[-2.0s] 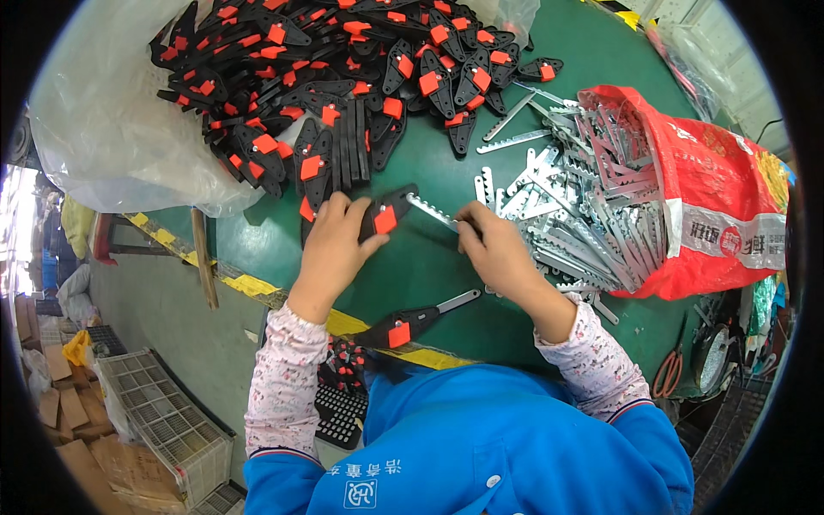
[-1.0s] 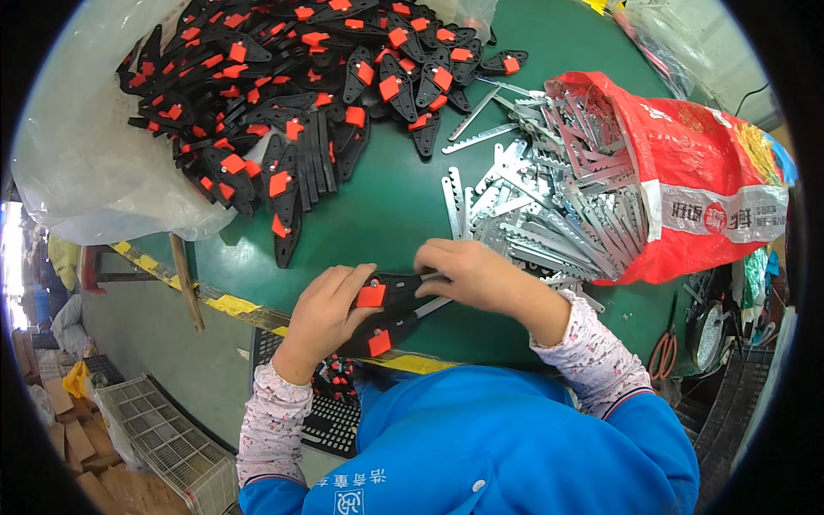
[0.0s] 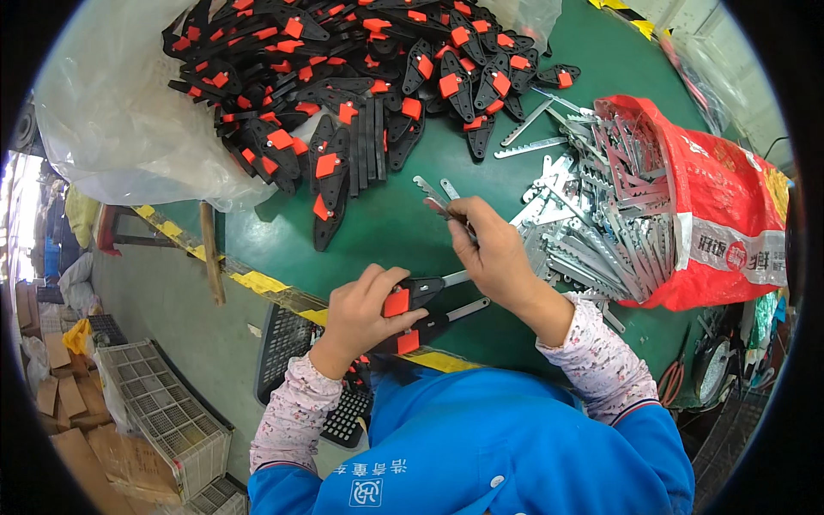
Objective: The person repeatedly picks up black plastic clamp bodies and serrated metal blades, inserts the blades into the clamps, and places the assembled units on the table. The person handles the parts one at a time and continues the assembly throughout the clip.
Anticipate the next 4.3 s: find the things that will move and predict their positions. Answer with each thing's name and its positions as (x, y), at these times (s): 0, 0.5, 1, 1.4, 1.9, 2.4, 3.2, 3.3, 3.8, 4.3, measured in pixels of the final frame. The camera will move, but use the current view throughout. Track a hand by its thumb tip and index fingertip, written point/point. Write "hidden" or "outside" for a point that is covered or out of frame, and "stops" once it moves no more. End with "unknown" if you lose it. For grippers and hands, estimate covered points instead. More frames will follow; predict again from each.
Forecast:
black clamp body with red tab: (398, 299) (413, 316) stops
serrated metal blade: (456, 278) (476, 295) stops
black clamp body with red tab: hidden hidden (382, 190) (371, 206) (381, 228) (381, 275) (409, 287) (406, 296) (401, 302) (401, 302)
serrated metal blade: (453, 216) (444, 239) (470, 231) (467, 243) (481, 249) (462, 260) (459, 281) (461, 282) (469, 285) (469, 285)
black clamp body with red tab: hidden hidden (421, 190) (422, 210) (441, 218) (441, 218) (441, 218) (446, 216) (404, 245) (387, 264)
serrated metal blade: (453, 196) (453, 196) (453, 196) (453, 196) (453, 196) (453, 196) (453, 196) (453, 196) (458, 206) (468, 206)
black clamp body with red tab: hidden hidden hidden (392, 187) (419, 203) stops
left hand: (421, 312)/(404, 275) (420, 281)/(398, 250) (409, 249)/(413, 208) (391, 229)/(355, 189) (351, 239)/(376, 204) (355, 280)/(354, 269) (422, 309)/(419, 264) (422, 309)/(419, 268) (403, 265)/(387, 214) (390, 282)/(378, 235)
right hand: (446, 230)/(448, 215) (451, 250)/(450, 237) (481, 246)/(478, 222) (484, 257)/(483, 238) (496, 265)/(498, 245) (481, 278)/(480, 261) (438, 295)/(442, 254) (435, 266)/(446, 224) (456, 238)/(472, 218) (484, 227)/(487, 219)

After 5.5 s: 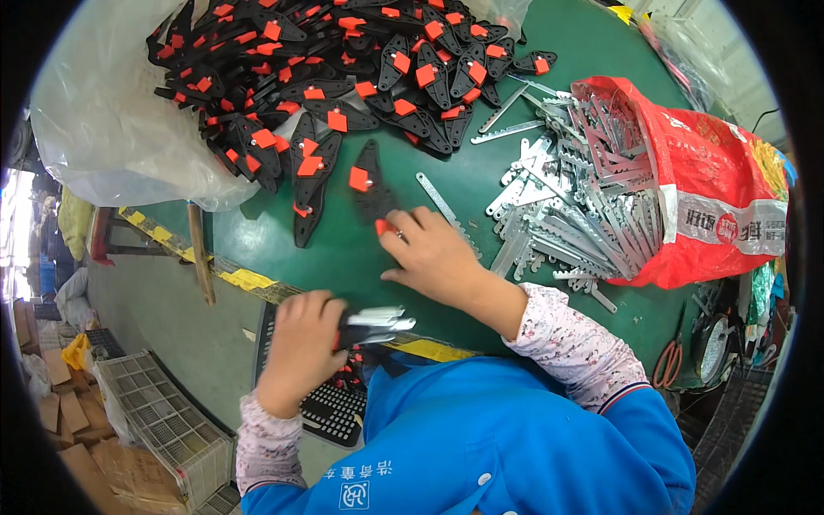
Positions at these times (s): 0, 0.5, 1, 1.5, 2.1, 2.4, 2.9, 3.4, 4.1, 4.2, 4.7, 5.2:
black clamp body with red tab: (390, 230) (374, 271) (368, 276) (378, 276) (389, 313) (395, 326) stops
serrated metal blade: (444, 209) (431, 203) (444, 206) (446, 232) (454, 283) stops
black clamp body with red tab: (366, 179) (366, 179) (366, 179) (366, 179) (366, 179) (366, 179) (388, 137) hidden hidden hidden hidden hidden
large clear plastic bag of clamp bodies: (255, 81) (255, 81) (255, 81) (255, 81) (255, 81) (255, 81) (255, 81) (255, 81) (278, 37) (285, 34) (291, 47) (291, 47)
left hand: (349, 352)/(342, 303) (375, 288)/(368, 241) (373, 291)/(364, 244) (392, 286)/(375, 244) (408, 331)/(388, 285) (299, 264)/(258, 244) (391, 233)/(355, 167) (257, 210)/(243, 197) (193, 203)/(207, 204) (203, 199)/(216, 198) (270, 170)/(225, 146) (310, 11)/outside
right hand: (391, 270)/(388, 239) (444, 218)/(449, 203) (443, 203)/(447, 194) (426, 208)/(426, 226) (498, 56)/(526, 37) (468, 95)/(494, 94) (518, 37)/(516, 33) (496, 74)/(517, 50) outside outside outside (419, 1)/outside

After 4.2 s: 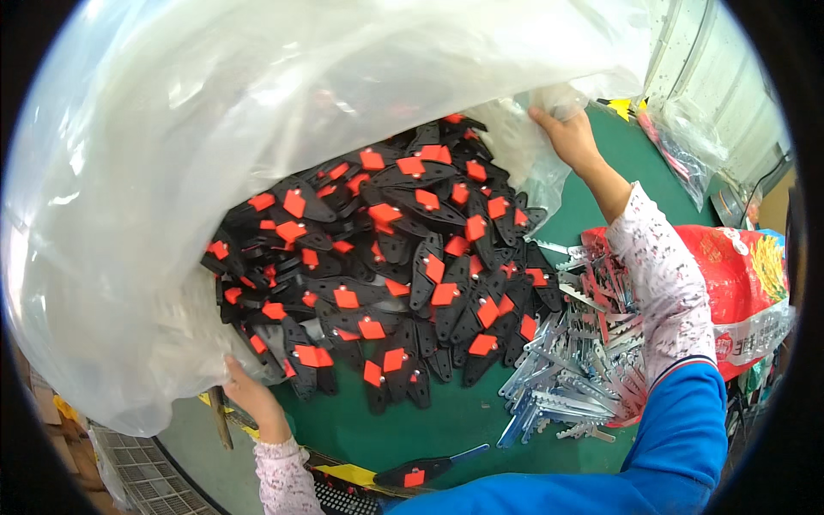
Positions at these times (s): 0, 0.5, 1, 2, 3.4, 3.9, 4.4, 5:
black clamp body with red tab: hidden hidden hidden hidden (355, 398) (414, 450) (415, 443) (402, 454)
serrated metal blade: hidden hidden hidden hidden (480, 397) (482, 397) (476, 401) (466, 441)
left hand: (226, 354)/(236, 346) (302, 370)/(258, 355) (320, 157)/(298, 136) (396, 402)/(382, 371) (368, 409)/(335, 389) (397, 470)/(379, 439) (415, 463)/(401, 437) (402, 467)/(388, 443)
right hand: (529, 100)/(534, 86) (456, 132)/(464, 94) (432, 143)/(440, 113) (590, 374)/(601, 319) (509, 415)/(508, 402) (494, 422)/(505, 418) (493, 423)/(500, 422) (485, 452)/(483, 444)

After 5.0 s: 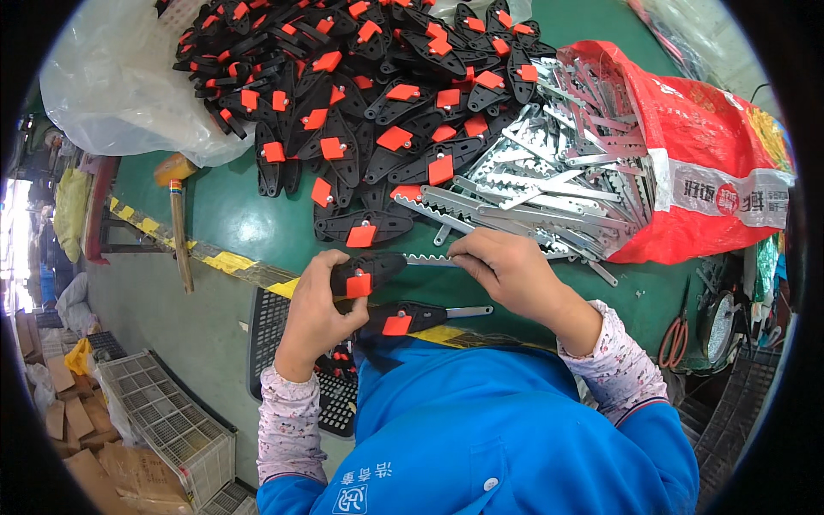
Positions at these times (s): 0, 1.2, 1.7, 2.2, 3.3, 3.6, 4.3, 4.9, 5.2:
black clamp body with red tab: (397, 321) (397, 321) (397, 321) (397, 321) (397, 321) (397, 321) (397, 321) (397, 321) (425, 321)
black clamp body with red tab: (360, 278) (384, 303) (384, 303) (384, 303) (384, 303) (384, 303) hidden hidden hidden
serrated metal blade: (435, 260) (444, 274) (444, 274) (444, 274) (444, 274) (444, 274) (444, 274) (444, 274) hidden
black clamp body with red tab: (362, 230) (335, 266) (343, 283) (359, 292) (362, 306) (362, 306) (362, 306) (362, 306) hidden
serrated metal blade: (431, 214) (416, 232) (419, 267) (420, 283) (429, 287) stops
black clamp body with red tab: hidden (405, 201) (405, 201) (405, 198) (386, 233) (375, 232) (365, 254) (379, 262) (415, 269)
serrated metal blade: hidden hidden hidden hidden (437, 216) (437, 219) (437, 233) (443, 252) (431, 260)
left hand: (361, 296)/(343, 257) (352, 288)/(340, 240) (359, 308)/(356, 254) (390, 307)/(380, 263) (353, 230)/(353, 199) (368, 239)/(359, 218) (375, 274)/(371, 218) (378, 282)/(383, 229) (431, 347)/(415, 245)
right hand: (457, 270)/(454, 257) (456, 260)/(450, 236) (464, 279)/(448, 258) (401, 250)/(389, 227) (445, 226)/(451, 217) (450, 231)/(452, 216) (448, 243)/(455, 233) (452, 267)/(461, 245) (445, 276)/(449, 262)

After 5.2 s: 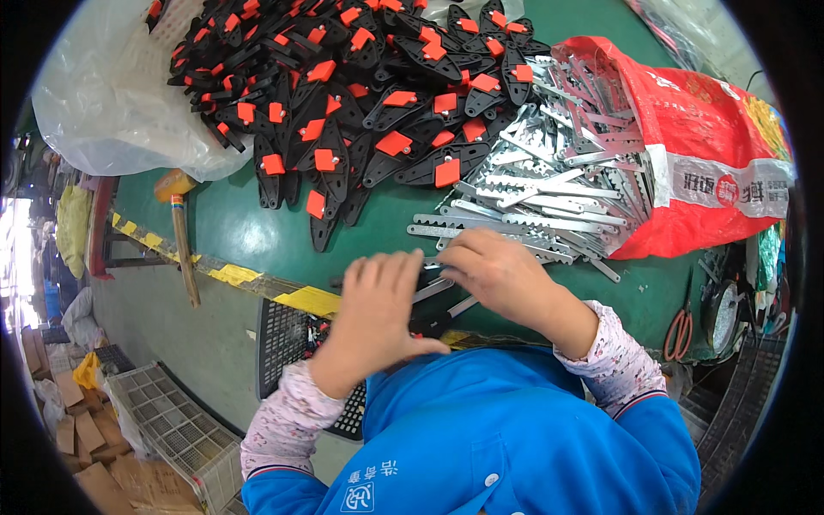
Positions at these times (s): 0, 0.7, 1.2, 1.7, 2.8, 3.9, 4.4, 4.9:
black clamp body with red tab: (319, 209) (320, 215) (385, 272) (372, 273) (409, 321) stops
serrated metal blade: hidden (431, 244) (456, 253) (451, 253) (461, 270) stops
black clamp body with red tab: hidden (333, 165) (333, 165) (333, 165) (326, 153) (382, 281) (373, 309) (373, 309)
serrated metal blade: hidden hidden hidden (447, 232) (430, 225) (440, 268) (418, 273) (418, 273)
black clamp body with red tab: hidden hidden hidden hidden (344, 187) (344, 187) (344, 187) (365, 246)
serrated metal blade: hidden hidden hidden hidden hidden (440, 228) (431, 227) (487, 209)
left hand: (438, 350)/(418, 250) (353, 218)/(310, 188) (386, 295)/(386, 247) (378, 296)/(374, 245) (322, 189)/(342, 148) (386, 303)/(384, 251) (360, 248)/(352, 235) (363, 253)/(352, 232)
right hand: (449, 280)/(452, 266) (456, 257)/(457, 252) (470, 269)/(474, 250) (472, 267)/(477, 252) (454, 231)/(455, 225) (443, 279)/(458, 265) (456, 239)/(456, 232) (504, 202)/(498, 192)

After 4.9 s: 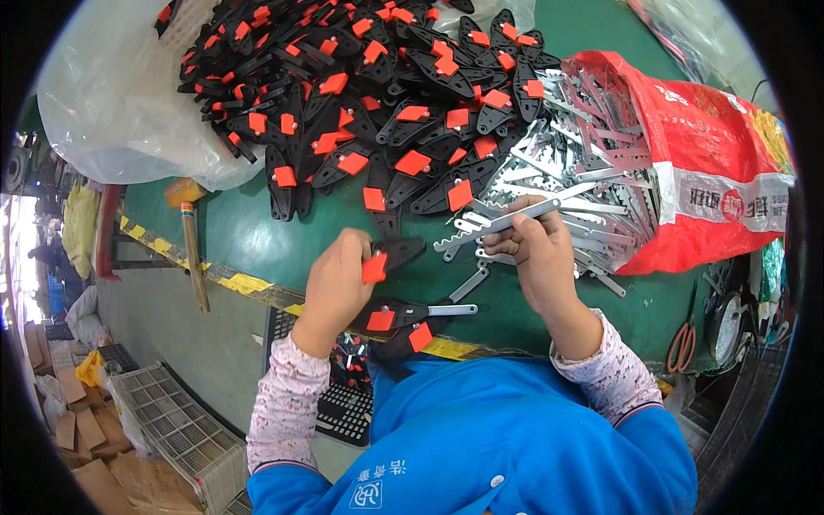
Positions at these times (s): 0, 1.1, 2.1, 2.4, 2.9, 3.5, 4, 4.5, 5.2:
black clamp body with red tab: (379, 263) (395, 278) (386, 305) (386, 305) (386, 305) hidden hidden hidden hidden
serrated metal blade: (497, 225) (468, 266) (449, 296) stops
black clamp body with red tab: (456, 191) (456, 191) (377, 262) (357, 269) (367, 269) (381, 279) hidden hidden hidden
serrated metal blade: hidden hidden (439, 221) (410, 215) (416, 243) (424, 264) (408, 274) (414, 244) hidden
black clamp body with red tab: (411, 167) (411, 167) (411, 167) (411, 167) (411, 167) (409, 166) (383, 249) (386, 272) (377, 265)
serrated metal blade: hidden hidden hidden hidden hidden hidden hidden (499, 226) (437, 235)
left hand: (373, 266)/(363, 246) (393, 298)/(391, 253) (386, 278)/(369, 223) (367, 282)/(353, 235) (370, 284)/(359, 236) (390, 293)/(387, 264) (412, 311)/(403, 289) (381, 284)/(393, 232) (381, 280)/(375, 222)
right hand: (514, 218)/(507, 208) (437, 268)/(433, 265) (450, 222)/(447, 215) (424, 221)/(422, 214) (427, 248)/(417, 224) (428, 191)/(434, 168) (412, 263)/(417, 250) (517, 232)/(513, 215) (442, 250)/(443, 235)

